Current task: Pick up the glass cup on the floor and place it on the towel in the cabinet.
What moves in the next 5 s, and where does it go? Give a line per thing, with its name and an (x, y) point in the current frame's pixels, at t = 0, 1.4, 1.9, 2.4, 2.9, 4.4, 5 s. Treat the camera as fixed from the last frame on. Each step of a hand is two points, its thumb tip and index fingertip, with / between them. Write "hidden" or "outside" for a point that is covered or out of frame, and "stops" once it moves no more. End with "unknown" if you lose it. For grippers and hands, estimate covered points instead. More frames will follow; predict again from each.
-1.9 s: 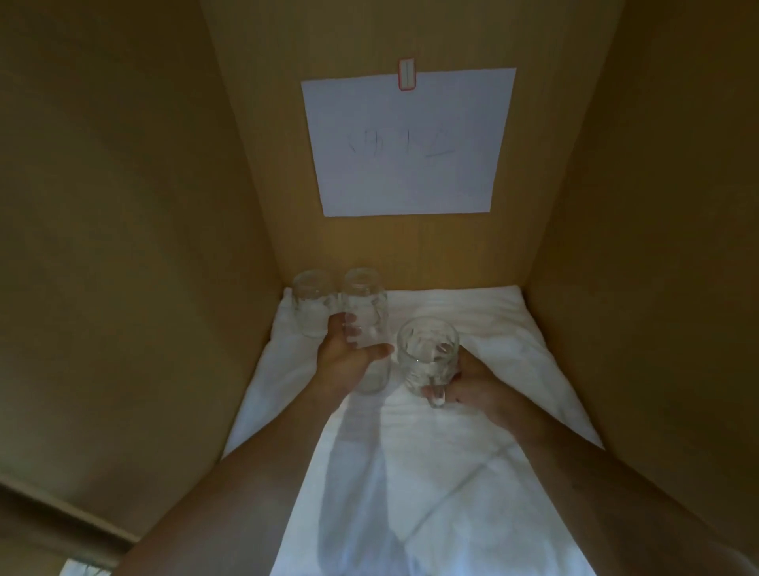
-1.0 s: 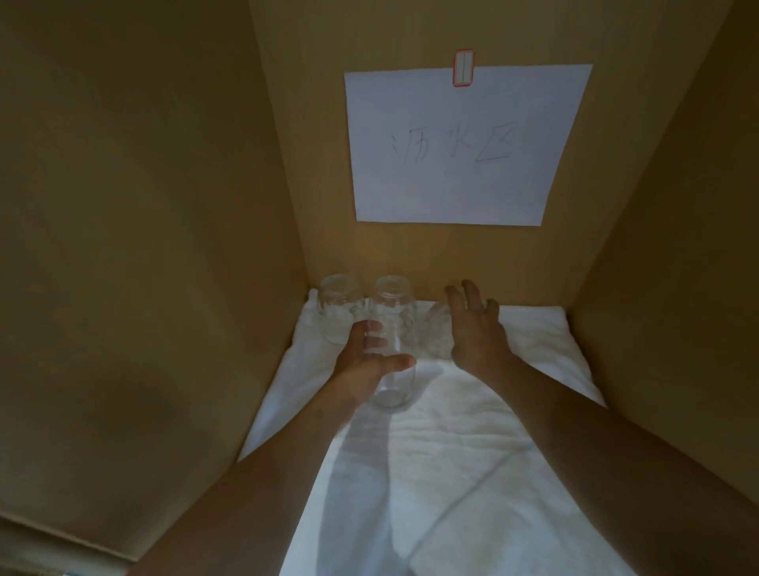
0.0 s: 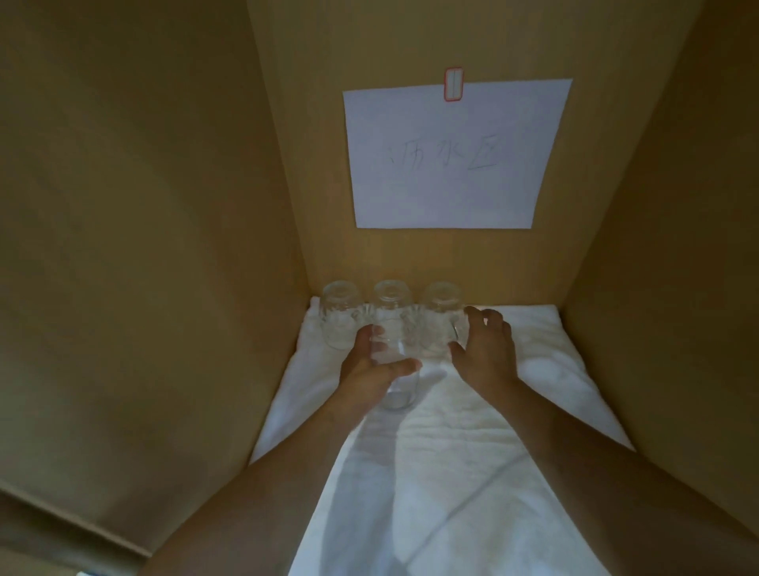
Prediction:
tall clear glass tumbler: (395, 371) (516, 325) (490, 311) (484, 313) stops
left hand: (422, 361)/(389, 331) (450, 372)/(433, 329) (435, 370)/(419, 329) (439, 363)/(424, 320) (455, 357)/(445, 310) outside outside
right hand: (452, 343)/(468, 310) (496, 339)/(513, 292) (473, 319)/(479, 278) (469, 320)/(488, 267) (473, 341)/(502, 285) outside outside

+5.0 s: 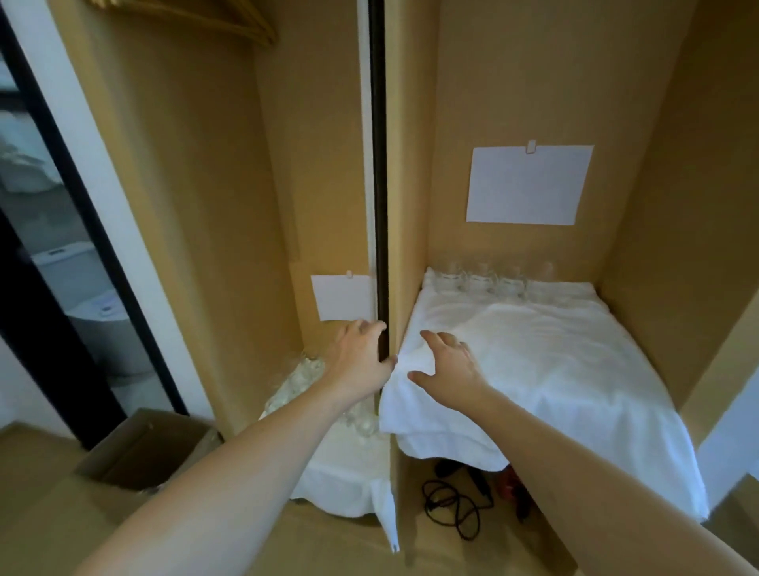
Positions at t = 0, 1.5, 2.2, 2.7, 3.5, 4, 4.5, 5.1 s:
dimpled glass mug: hidden hidden (279, 400) (279, 400) (281, 413) (273, 394) (263, 342) (258, 274)
clear glass tumbler: hidden hidden (303, 387) (303, 387) (302, 387) (298, 373) (294, 330) (277, 270)
left hand: (396, 353)/(383, 322) (256, 362)/(248, 349) (266, 395)/(257, 387) (269, 410)/(258, 405) (278, 422)/(276, 430) (267, 403)/(269, 409) (258, 349)/(256, 354) (242, 277)/(245, 281)
right hand: (411, 371)/(426, 329) (268, 372)/(280, 354) (287, 405)/(304, 395) (292, 396)/(311, 388) (294, 398)/(312, 383) (288, 385)/(305, 372) (284, 342)/(302, 330) (267, 263)/(297, 251)

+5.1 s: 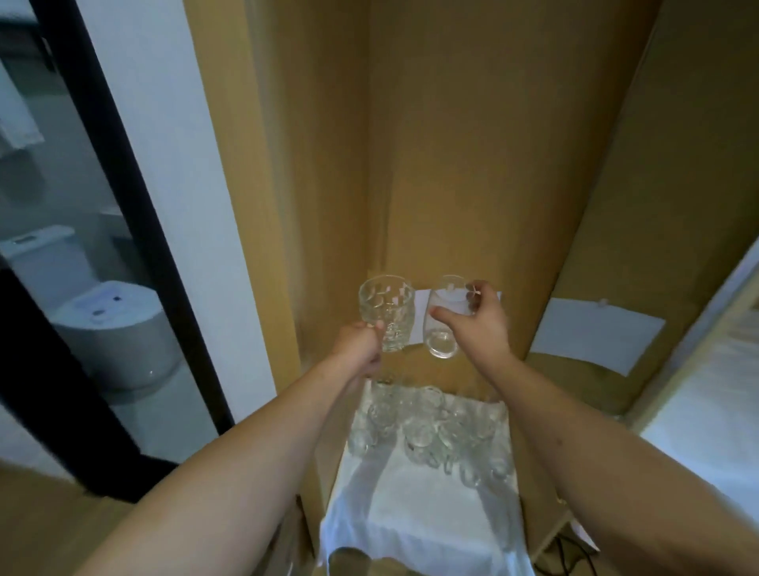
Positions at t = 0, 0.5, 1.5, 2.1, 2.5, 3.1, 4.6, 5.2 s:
dimpled glass mug: (387, 311) (449, 306) outside outside outside outside (741, 344) (739, 343)
clear glass tumbler: (447, 317) (535, 367) outside outside outside outside outside outside
left hand: (382, 323)/(381, 327) (433, 328)/(431, 327) outside outside outside outside outside outside/(751, 367)
right hand: (433, 307)/(466, 284) (509, 333)/(564, 305) outside outside outside outside outside outside

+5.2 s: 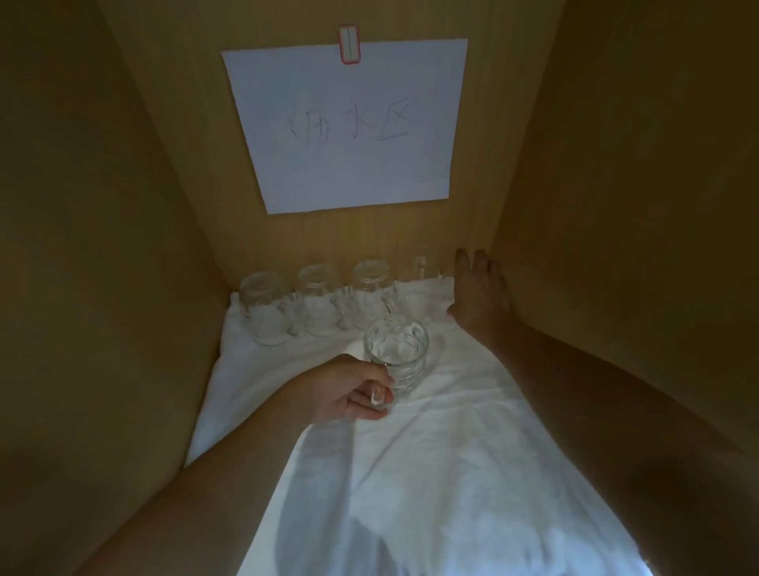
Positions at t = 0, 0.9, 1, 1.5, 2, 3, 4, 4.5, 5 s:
dimpled glass mug: (396, 352) (395, 351) (394, 350) (393, 353) (376, 366) (256, 358) (269, 343) (256, 348) (252, 350)
left hand: (394, 386)/(392, 391) (392, 384)/(391, 386) (393, 384)/(391, 384) (391, 389)/(392, 396) (341, 404)/(346, 407) (287, 353)/(233, 327) (295, 331)/(233, 305) (294, 380)/(245, 342) (294, 496)/(243, 433)
right hand: (458, 307)/(462, 254) (449, 309)/(467, 243) (450, 317)/(477, 256) (438, 333)/(464, 310) (396, 346)/(400, 358) (370, 329)/(368, 339) (342, 375)/(351, 350) (355, 395)/(361, 356) (320, 477)/(321, 412)

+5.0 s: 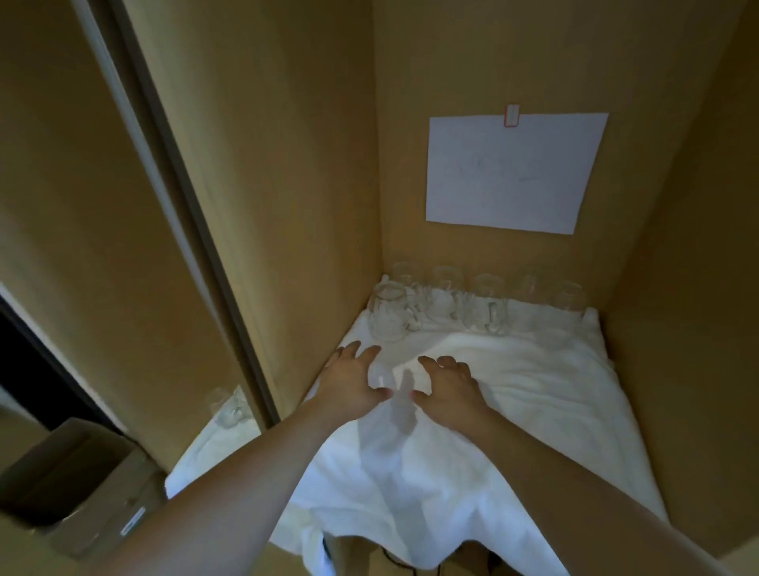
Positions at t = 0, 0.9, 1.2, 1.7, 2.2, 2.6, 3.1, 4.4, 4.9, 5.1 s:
clear glass tumbler: hidden hidden hidden (225, 406) (225, 406) (225, 406) (225, 406) (211, 408) (189, 352) (166, 314)
glass mug with red sticker: hidden hidden hidden (276, 419) (276, 419) (276, 419) (276, 419) (255, 423) (244, 362) (227, 321)
left hand: (392, 389)/(374, 342) (144, 546)/(151, 476) (96, 540)/(96, 478) (116, 476)/(109, 447) (157, 425)/(144, 403) (187, 410)/(176, 395) (209, 400)/(194, 390) (218, 409)/(205, 395) (193, 353)/(175, 341) (165, 308)/(152, 304)
right hand: (411, 388)/(423, 354) (189, 559)/(233, 492) (139, 565)/(184, 497) (163, 482)/(195, 443) (187, 438)/(215, 416) (206, 431)/(235, 417) (239, 425)/(264, 426) (242, 437)/(241, 440) (226, 373)/(227, 381) (204, 335)/(210, 337)

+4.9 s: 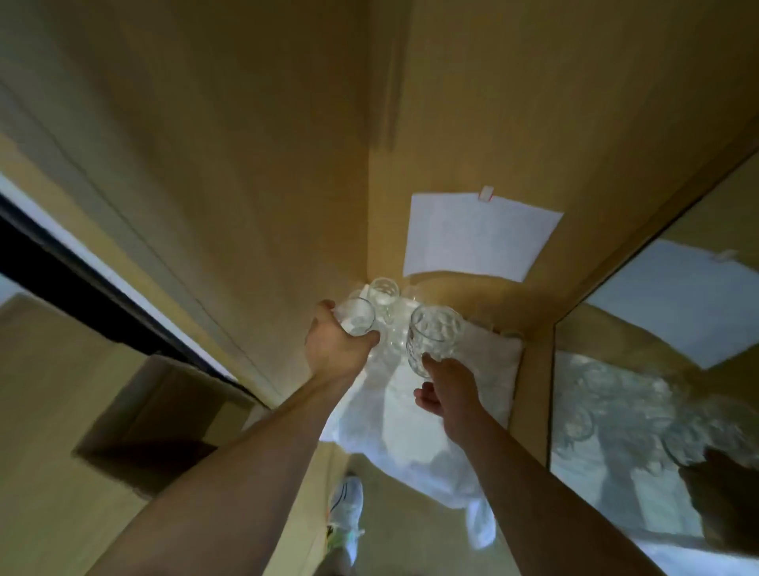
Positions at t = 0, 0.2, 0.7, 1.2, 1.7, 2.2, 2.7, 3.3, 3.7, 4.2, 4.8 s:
clear glass tumbler: (353, 319) (357, 281) (329, 254) (93, 397) outside hidden hidden outside outside outside outside
glass mug with red sticker: (433, 338) (453, 297) (489, 246) (452, 306) outside outside hidden outside outside outside outside
left hand: (379, 332)/(337, 305) (385, 284)/(343, 268) (418, 205)/(283, 126) unknown
right hand: (420, 359)/(426, 372) (438, 329)/(452, 334) (479, 303)/(549, 349) (416, 430)/(546, 504) outside unknown

